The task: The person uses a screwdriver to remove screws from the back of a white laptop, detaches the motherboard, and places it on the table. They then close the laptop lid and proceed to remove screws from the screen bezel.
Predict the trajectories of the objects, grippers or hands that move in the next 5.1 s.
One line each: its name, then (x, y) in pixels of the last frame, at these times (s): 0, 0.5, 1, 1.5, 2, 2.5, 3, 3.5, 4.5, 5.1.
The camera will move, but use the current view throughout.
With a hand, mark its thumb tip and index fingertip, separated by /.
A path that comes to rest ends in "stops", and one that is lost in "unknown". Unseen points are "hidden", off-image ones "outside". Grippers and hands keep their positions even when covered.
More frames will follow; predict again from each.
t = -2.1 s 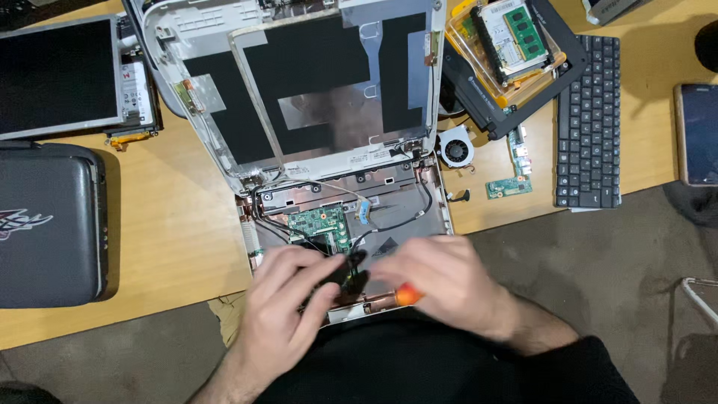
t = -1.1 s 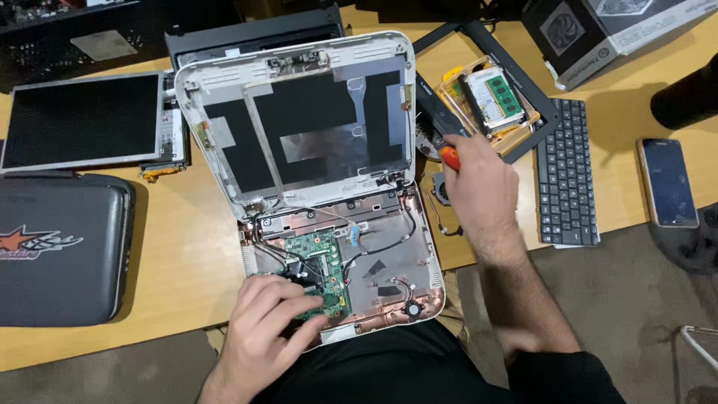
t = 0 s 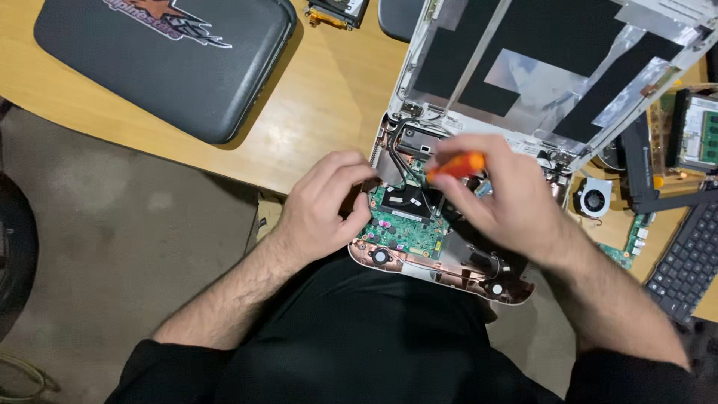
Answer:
orange and red screwdriver: (451, 168) (452, 140) (449, 144) (447, 145) (443, 153) (442, 149) (440, 146) (446, 143) (443, 139) (440, 140)
left hand: (360, 192)/(371, 170) (383, 169)/(392, 160) (399, 165)/(405, 160) stops
right hand: (438, 179)/(446, 140) (432, 148)/(450, 111) (433, 150)/(449, 114) (431, 151)/(443, 117) (426, 158)/(434, 126) (424, 153)/(427, 133) (424, 152)/(423, 125) (423, 149)/(442, 124) (463, 125)/(439, 119) (451, 131)/(426, 130)

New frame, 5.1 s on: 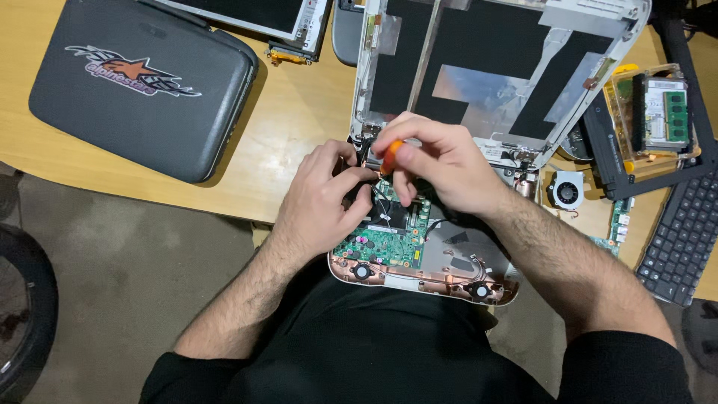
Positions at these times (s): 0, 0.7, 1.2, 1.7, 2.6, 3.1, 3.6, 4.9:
orange and red screwdriver: (390, 157) (390, 154) (392, 148) (396, 148) (406, 139) (416, 143) (389, 189) (609, 145)
right hand: (398, 147)/(377, 149) (400, 138)/(379, 141) (405, 132)/(375, 126) (396, 147)/(382, 131) (435, 110)/(399, 111) (439, 112)/(408, 113) (375, 196)/(369, 184) (573, 142)/(608, 146)

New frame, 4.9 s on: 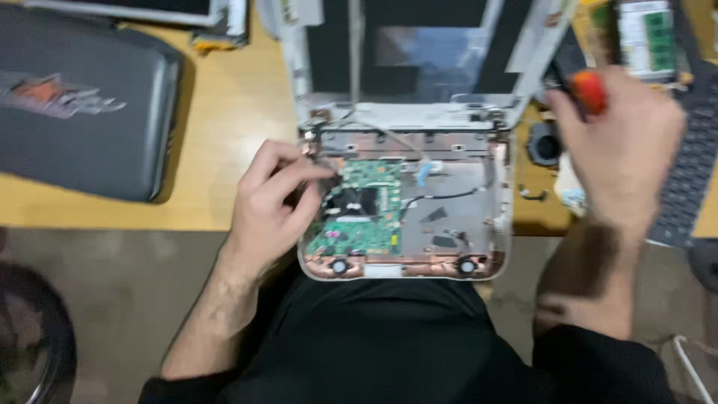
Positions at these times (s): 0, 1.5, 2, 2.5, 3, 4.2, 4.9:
orange and red screwdriver: (586, 91) (319, 248) (314, 269) (311, 262) (299, 267) (298, 252) (299, 247)
left hand: (310, 173)/(328, 171) (307, 258)/(296, 176) (314, 253)/(296, 175) (323, 248)/(299, 175) (329, 257)/(298, 173) (311, 253)/(298, 174) (313, 255)/(298, 175)
right hand: (547, 94)/(585, 92) (315, 276)/(305, 249) (316, 294)/(297, 266) (309, 268)/(292, 274) (298, 273)/(282, 274) (301, 248)/(276, 259) (300, 248)/(282, 254)

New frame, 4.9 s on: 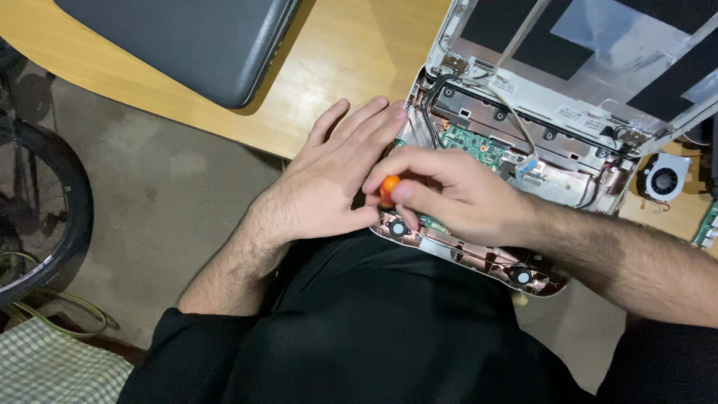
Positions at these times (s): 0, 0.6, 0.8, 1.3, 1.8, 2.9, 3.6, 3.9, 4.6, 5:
orange and red screwdriver: (389, 190) (392, 181) (396, 179) (396, 180) (424, 153) (415, 174) (629, 183) outside hidden hidden
left hand: (380, 203)/(405, 116) (373, 197)/(403, 116) (377, 192)/(403, 115) (379, 196)/(403, 115) (396, 205)/(398, 166) (395, 164)/(399, 167) (407, 152)/(410, 152) (409, 151)/(411, 149) (482, 225)/(496, 195) (486, 239)/(476, 213)
right hand: (393, 190)/(368, 190) (401, 178)/(374, 178) (405, 173)/(376, 173) (406, 173)/(377, 173) (447, 137)/(410, 136) (402, 169)/(391, 158) (594, 178)/(608, 182) (710, 136)/outside (466, 184)/(464, 169) (458, 190)/(458, 178)

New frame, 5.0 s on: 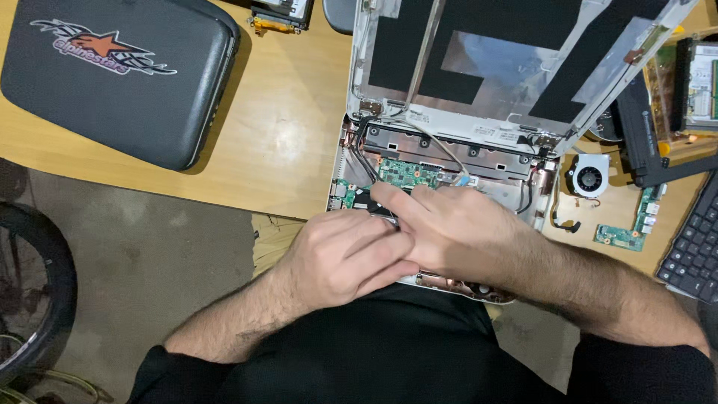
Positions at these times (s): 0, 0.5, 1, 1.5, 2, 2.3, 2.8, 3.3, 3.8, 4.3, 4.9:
orange and red screwdriver: hidden hidden hidden (457, 211) (477, 198) (437, 216) (440, 227) (439, 225) (431, 224) (443, 246) (454, 265)
green laptop motherboard: (387, 189) (387, 189) (387, 189) (387, 189) (387, 189) (387, 189) (381, 207) (383, 205) (383, 208) stops
left hand: (418, 263)/(405, 240) (417, 286)/(393, 246) (385, 296)/(353, 257) (292, 189)/(299, 209) (352, 232)/(345, 183) (350, 235)/(351, 179) (361, 255)/(360, 179) (358, 253)/(360, 179) (373, 266)/(363, 179) (387, 268)/(363, 181) (390, 272)/(363, 187)
right hand: (396, 219)/(394, 208) (378, 246)/(392, 240) (394, 240)/(373, 252) (422, 219)/(435, 223) (465, 201)/(449, 192) (424, 227)/(423, 206) (446, 232)/(429, 213) (439, 223)/(431, 215) (438, 185)/(424, 202) (430, 240)/(427, 213) (421, 243)/(438, 235)

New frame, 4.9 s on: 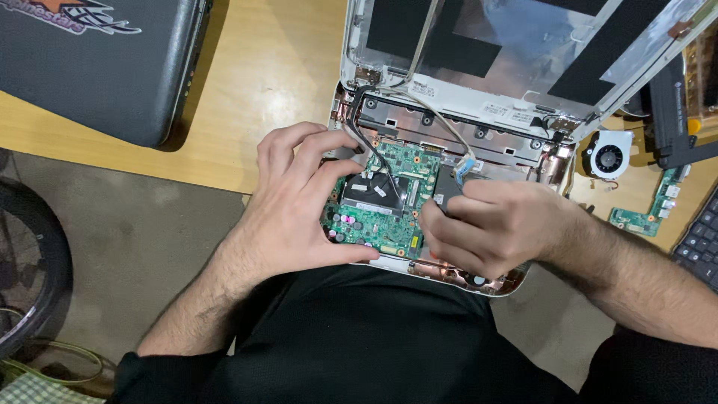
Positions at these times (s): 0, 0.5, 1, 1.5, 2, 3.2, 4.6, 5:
orange and red screwdriver: (453, 258) (467, 283) (451, 250) (441, 239) (462, 236) (527, 143) (629, 320) outside
green laptop motherboard: (380, 199) (378, 220) (382, 212) (380, 216) (380, 237) (400, 223) (563, 250) (686, 270)
left hand: (383, 262)/(357, 167) (378, 278)/(357, 188) (384, 273)/(361, 181) (385, 277)/(362, 188) (374, 303)/(366, 207) (399, 289)/(376, 192) (521, 306)/(558, 223) (635, 314)/(689, 235)
right hand: (419, 232)/(438, 224) (421, 252)/(418, 241) (416, 237)/(411, 221) (428, 201)/(405, 202) (433, 223)/(423, 213) (489, 149)/(460, 146) (581, 304)/(626, 260) (673, 329)/outside

